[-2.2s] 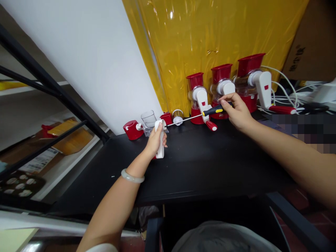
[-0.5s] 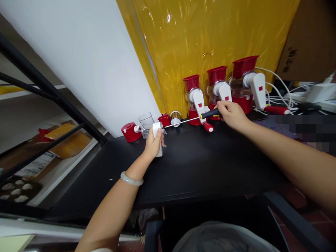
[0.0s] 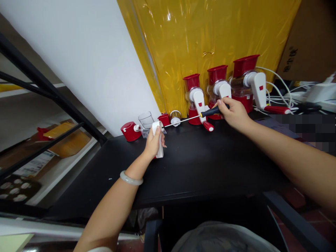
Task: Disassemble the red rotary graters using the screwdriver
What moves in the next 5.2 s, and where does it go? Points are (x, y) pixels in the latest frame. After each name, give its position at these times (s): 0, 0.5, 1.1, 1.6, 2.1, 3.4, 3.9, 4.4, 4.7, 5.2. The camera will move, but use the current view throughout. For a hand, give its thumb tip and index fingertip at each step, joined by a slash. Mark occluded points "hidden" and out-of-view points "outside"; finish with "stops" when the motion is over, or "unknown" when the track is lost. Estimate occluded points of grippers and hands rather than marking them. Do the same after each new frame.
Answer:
left hand: (161, 125)/(161, 131) (159, 123)/(161, 132) (157, 126)/(157, 130) (161, 134)/(157, 129) (160, 130)/(158, 129) (159, 121)/(160, 132) (159, 132)/(154, 128) (159, 130)/(156, 128) (158, 127)/(157, 127) (160, 123)/(160, 130)

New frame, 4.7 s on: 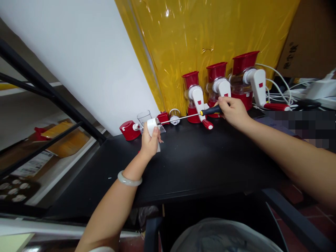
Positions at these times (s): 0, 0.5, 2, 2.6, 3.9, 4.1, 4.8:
white crank handle with red grip: (154, 134) (157, 139) (154, 138) (154, 138) (157, 140) (157, 141) (153, 134)
right hand: (215, 97)/(215, 109) (212, 100)/(215, 107) (207, 104)/(210, 106) (207, 107)/(207, 105) (207, 109)/(209, 104) (207, 109)/(208, 101) (211, 102)/(209, 110)

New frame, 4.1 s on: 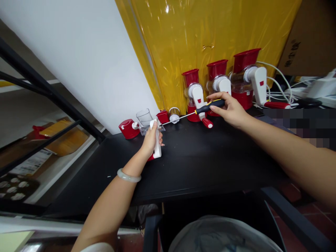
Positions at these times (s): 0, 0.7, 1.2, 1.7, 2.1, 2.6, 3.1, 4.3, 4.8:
white crank handle with red grip: (156, 139) (152, 132) (154, 134) (154, 136) stops
right hand: (207, 107)/(208, 100) (211, 100)/(208, 108) (209, 100)/(209, 106) (209, 102)/(208, 104) (209, 104)/(207, 103) (208, 107)/(208, 101) (210, 101)/(209, 107) (208, 104)/(209, 99) (209, 104)/(210, 97)

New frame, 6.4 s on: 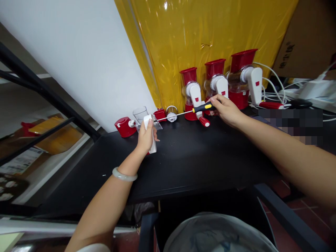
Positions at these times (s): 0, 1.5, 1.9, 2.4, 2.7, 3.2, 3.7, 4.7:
right hand: (207, 97)/(209, 104) (210, 98)/(210, 100) (209, 95)/(212, 105) (208, 97)/(210, 102) (208, 98)/(211, 101) (208, 100)/(211, 99) (209, 103)/(212, 99) (207, 100)/(209, 101)

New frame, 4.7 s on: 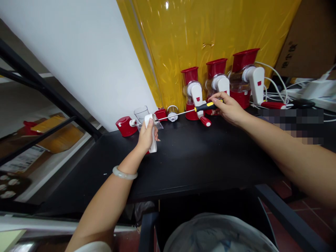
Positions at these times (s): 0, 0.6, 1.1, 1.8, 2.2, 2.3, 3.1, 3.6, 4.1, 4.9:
right hand: (208, 99)/(211, 101) (208, 103)/(210, 99) (209, 105)/(211, 98) (210, 98)/(210, 101) (209, 100)/(210, 99) (209, 101)/(210, 99) (210, 106)/(211, 96) (214, 107)/(213, 95) (211, 98)/(211, 99) (207, 104)/(209, 98)

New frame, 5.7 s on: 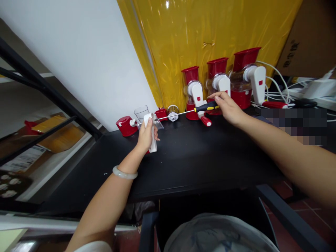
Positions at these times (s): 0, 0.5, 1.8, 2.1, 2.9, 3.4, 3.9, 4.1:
right hand: (210, 99)/(210, 99) (208, 100)/(209, 99) (214, 109)/(213, 93) (212, 109)/(213, 94) (209, 99)/(211, 101) (209, 104)/(210, 96) stops

